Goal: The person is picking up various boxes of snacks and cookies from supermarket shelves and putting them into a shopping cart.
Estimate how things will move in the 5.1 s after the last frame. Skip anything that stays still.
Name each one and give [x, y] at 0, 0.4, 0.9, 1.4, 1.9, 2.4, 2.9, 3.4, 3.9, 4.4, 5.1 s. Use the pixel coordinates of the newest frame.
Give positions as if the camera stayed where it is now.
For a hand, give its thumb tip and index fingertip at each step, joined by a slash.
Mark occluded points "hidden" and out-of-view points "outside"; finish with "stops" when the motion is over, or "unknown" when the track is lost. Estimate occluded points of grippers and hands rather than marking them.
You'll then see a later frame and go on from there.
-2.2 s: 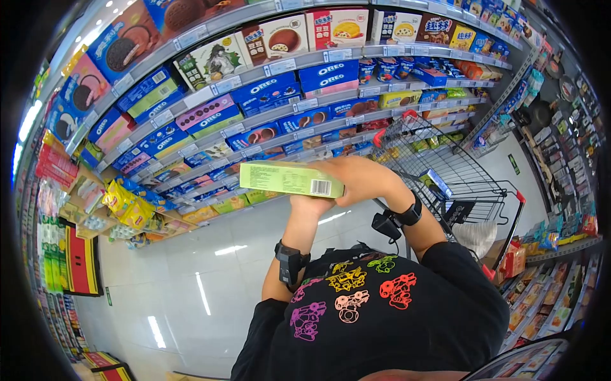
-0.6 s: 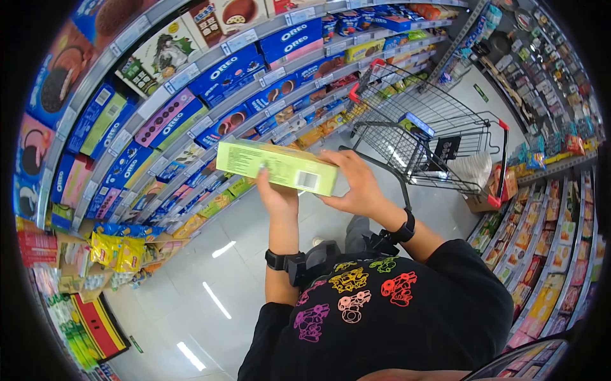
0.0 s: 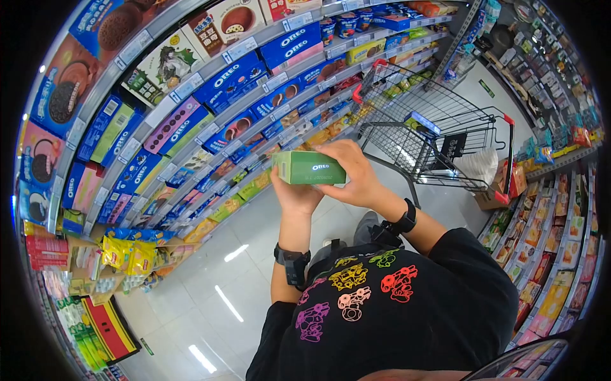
green Oreo box: [309, 168] [331, 149] [401, 101] [437, 102] [434, 103] [430, 148] [426, 153] stops
blue and green Oreo box: [423, 124] [423, 124] [423, 124] [423, 124] [423, 124] [423, 124] [423, 124] [423, 124] [423, 124] [416, 120] [432, 86]
left hand: [276, 164]/[300, 150] [300, 143]/[324, 133] [385, 86]/[399, 86] [444, 96]/[424, 88] [440, 99]/[426, 91] [436, 140]/[425, 144] [418, 146]/[411, 153] [406, 121]/[402, 125] [412, 117]/[405, 120] [406, 104]/[406, 111] [431, 66]/[429, 67]
right hand: [322, 183]/[322, 150] [348, 160]/[349, 129] [432, 118]/[432, 97] [451, 112]/[449, 110] [436, 99]/[441, 103] [429, 142]/[433, 150] [425, 151]/[431, 157] [434, 127]/[440, 123] [429, 119]/[429, 116] [426, 117]/[428, 109] [443, 88]/[448, 83]

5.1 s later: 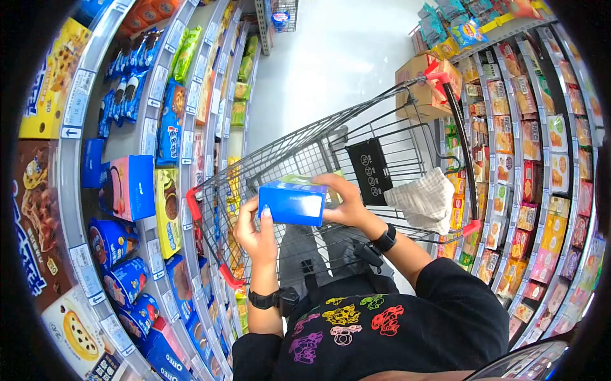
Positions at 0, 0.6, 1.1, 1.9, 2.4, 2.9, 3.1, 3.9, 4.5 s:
blue and green Oreo box: [293, 201] [305, 187] [325, 193] [331, 196] [332, 201] [332, 201] [332, 201] hidden hidden
white cloth: [423, 200] [423, 200] [423, 200] [423, 200] [420, 198] [415, 190] [432, 190] [259, 366] outside
left hand: [264, 208]/[260, 202] [282, 185]/[274, 179] [319, 207]/[321, 213] [326, 214]/[327, 218] [334, 239]/[325, 234] [348, 288]/[338, 274] [341, 358]/[335, 348] unknown
right hand: [316, 209]/[316, 182] [318, 201]/[325, 189] [324, 201]/[335, 196] [328, 207]/[337, 205] [421, 198]/[424, 176] [433, 219]/[436, 202] [437, 212]/[438, 206] outside outside

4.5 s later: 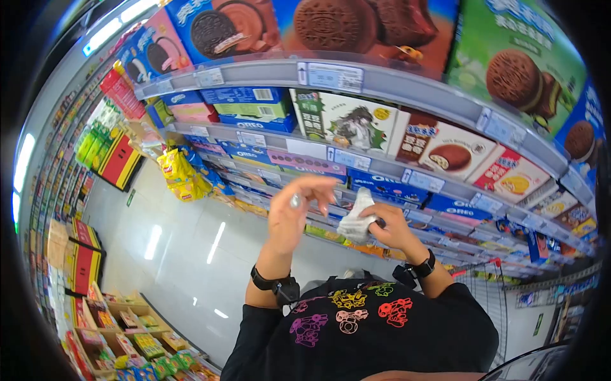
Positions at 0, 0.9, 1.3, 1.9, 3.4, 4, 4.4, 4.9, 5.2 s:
white cloth: [358, 217] [263, 156] [259, 152] [252, 169] [191, 277] [159, 305] [165, 297] [155, 281] [146, 295]
blue birthday cake Oreo box: [243, 95] [243, 95] [237, 98] [226, 110] [175, 289] [154, 323] [157, 316] [152, 304] [148, 318]
left hand: [292, 200]/[330, 181] [204, 110]/[190, 99] [213, 111]/[195, 94] [185, 128]/[184, 118] [160, 277]/[163, 271] [140, 317]/[141, 308] [143, 309]/[145, 301] [137, 296]/[140, 289] [133, 311]/[136, 304]
right hand: [374, 223]/[365, 217] [267, 129]/[283, 93] [264, 123]/[285, 93] [259, 148]/[272, 122] [169, 302]/[160, 282] [156, 341]/[141, 335] [162, 330]/[147, 325] [152, 313]/[140, 311] [145, 326]/[134, 325]

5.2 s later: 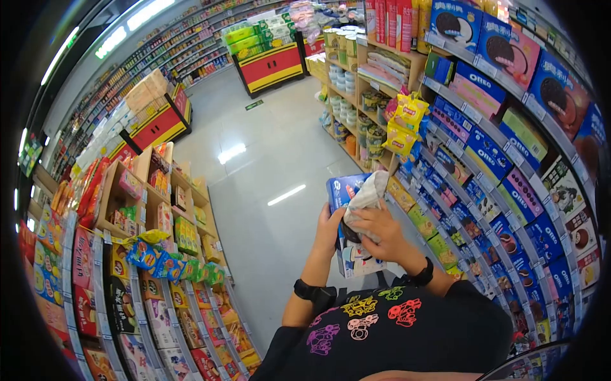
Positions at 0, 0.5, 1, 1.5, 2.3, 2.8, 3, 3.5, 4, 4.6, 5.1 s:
white cloth: [367, 200] [353, 213] [359, 213] [340, 190] [328, 113] [284, 100] [259, 93] [249, 85] [260, 79] stops
blue birthday cake Oreo box: [355, 226] [342, 236] [341, 249] [325, 230] [321, 142] [281, 124] [263, 117] [257, 104] [267, 96] [263, 92] [262, 90]
left hand: [343, 206]/[344, 200] [331, 218]/[332, 210] [342, 229]/[338, 216] [325, 208]/[321, 200] [312, 130]/[322, 130] [274, 117]/[282, 115] [256, 109]/[263, 108] [249, 100]/[255, 97] [261, 92]/[266, 91] [257, 88]/[262, 86] [256, 85]/[261, 83]
right hand: [368, 235]/[356, 225] [352, 249]/[343, 231] [353, 230]/[360, 199] [340, 203]/[339, 179] [330, 121]/[326, 108] [287, 105]/[283, 97] [265, 98]/[257, 91] [256, 91]/[248, 85] [266, 83]/[259, 79] [262, 81]/[255, 77] [261, 81]/[255, 77]

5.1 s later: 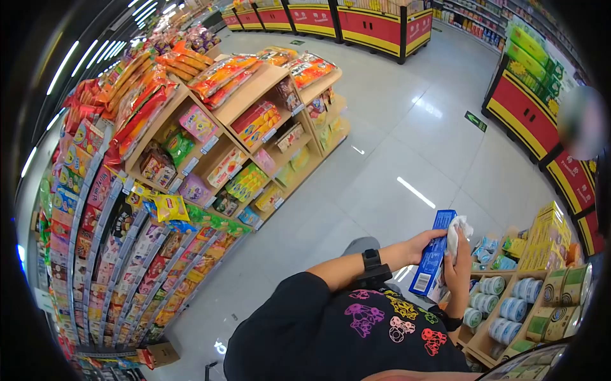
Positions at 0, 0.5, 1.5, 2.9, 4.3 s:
white cloth: [456, 236] [425, 179] [376, 73] [384, 59] [326, 339]
blue birthday cake Oreo box: [434, 254] [412, 192] [373, 102] [385, 91] [328, 338]
left hand: [446, 230]/[455, 237] [413, 170]/[425, 175] [368, 84]/[379, 86] [363, 78]/[370, 80] [305, 352]/[300, 336]
right hand: [449, 255]/[459, 229] [425, 206]/[423, 180] [378, 84]/[375, 74] [400, 72]/[384, 60] [313, 347]/[291, 350]

